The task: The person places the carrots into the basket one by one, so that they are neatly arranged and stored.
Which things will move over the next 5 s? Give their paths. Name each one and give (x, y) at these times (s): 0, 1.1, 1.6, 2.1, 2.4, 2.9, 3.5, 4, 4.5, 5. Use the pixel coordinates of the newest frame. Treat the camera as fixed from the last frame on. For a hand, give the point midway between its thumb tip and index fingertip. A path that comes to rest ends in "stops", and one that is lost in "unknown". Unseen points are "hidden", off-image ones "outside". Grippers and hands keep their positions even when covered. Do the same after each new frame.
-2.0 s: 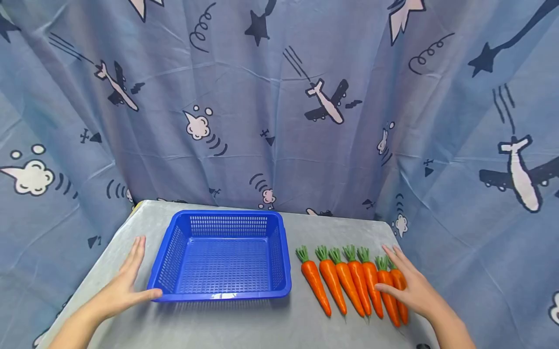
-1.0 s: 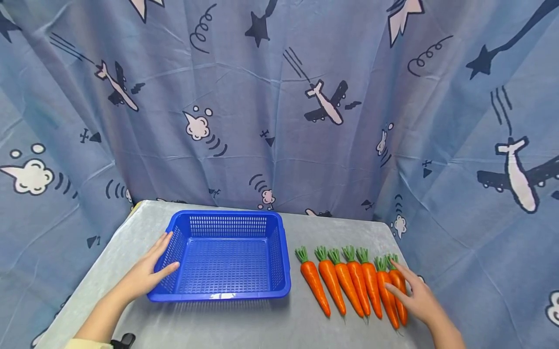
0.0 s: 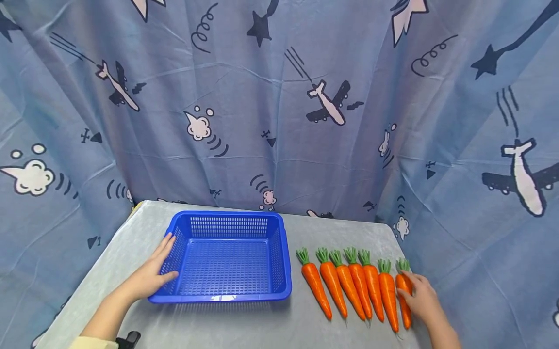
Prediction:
orange carrot with green top: (404, 293) (405, 280) (392, 268) (378, 259) (370, 255) (356, 252) (338, 248) (323, 244) (307, 240) (293, 238)
right hand: (409, 279) (411, 267) (397, 254) (383, 245) (376, 241) (363, 237) (345, 233) (331, 231) (314, 227) (301, 224)

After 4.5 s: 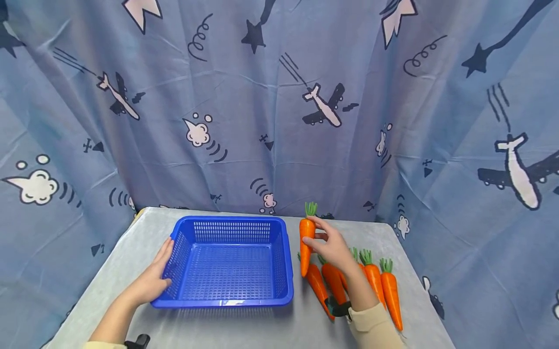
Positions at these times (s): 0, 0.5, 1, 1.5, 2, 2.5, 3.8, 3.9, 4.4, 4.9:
orange carrot with green top: (307, 240) (293, 239) (276, 238) (262, 237) (246, 236) (231, 234) (198, 249) (197, 251) (188, 260) (187, 269)
right hand: (313, 227) (300, 225) (284, 224) (268, 224) (253, 225) (236, 221) (207, 238) (205, 240) (198, 248) (198, 259)

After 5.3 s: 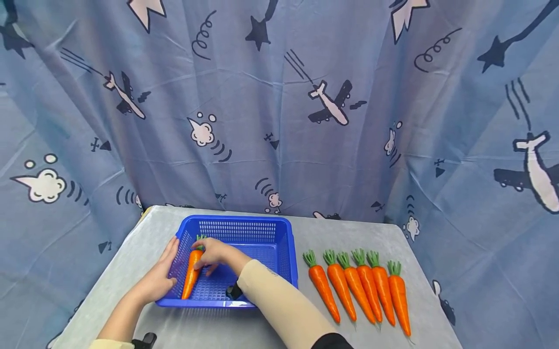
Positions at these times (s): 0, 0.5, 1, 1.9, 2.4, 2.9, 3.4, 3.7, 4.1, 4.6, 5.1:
right hand: (203, 258) (207, 250) (208, 244) (233, 231) (246, 227) (260, 226) (279, 226) (289, 226) (300, 225) (314, 227) (336, 232)

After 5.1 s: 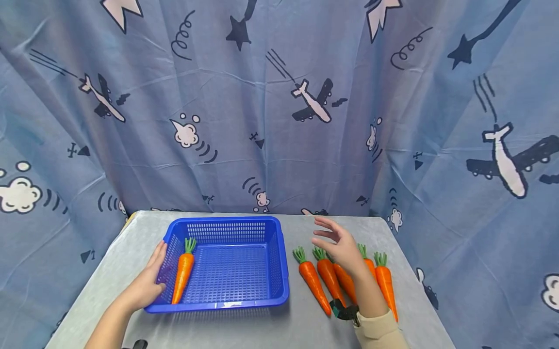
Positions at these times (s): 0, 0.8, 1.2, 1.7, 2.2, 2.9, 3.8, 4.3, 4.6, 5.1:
orange carrot with green top: (386, 287) (386, 287) (386, 287) (386, 287) (383, 287) (385, 281) (348, 259) (326, 250) (320, 245) (307, 238)
right hand: (323, 227) (358, 238) (374, 247) (392, 263) (389, 271) (392, 266) (361, 242) (340, 234) (333, 230) (319, 225)

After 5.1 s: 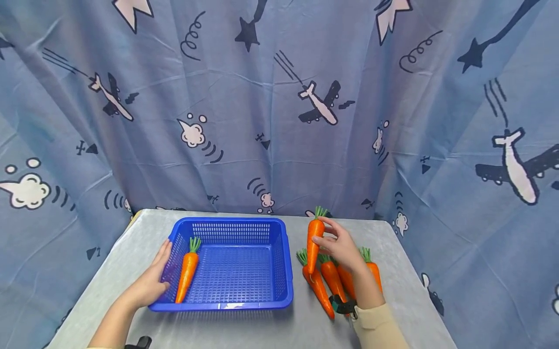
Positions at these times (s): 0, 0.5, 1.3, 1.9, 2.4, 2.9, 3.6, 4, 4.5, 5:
orange carrot with green top: (314, 240) (298, 235) (263, 226) (236, 225) (215, 237) (205, 247) (200, 264) (199, 267) (204, 270) (205, 271)
right hand: (324, 227) (307, 221) (270, 211) (245, 211) (223, 224) (213, 236) (206, 252) (206, 256) (209, 259) (216, 245)

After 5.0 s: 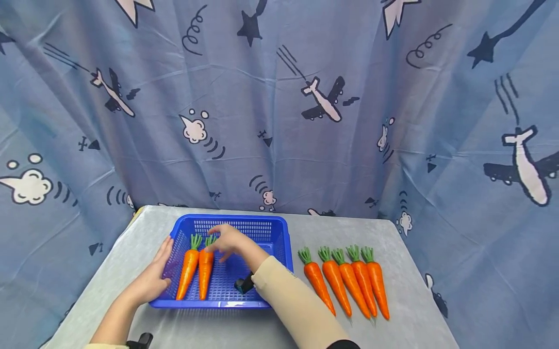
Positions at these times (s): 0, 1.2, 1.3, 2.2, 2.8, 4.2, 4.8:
right hand: (217, 242) (251, 224) (257, 223) (305, 219) (344, 226) (384, 259) (379, 267)

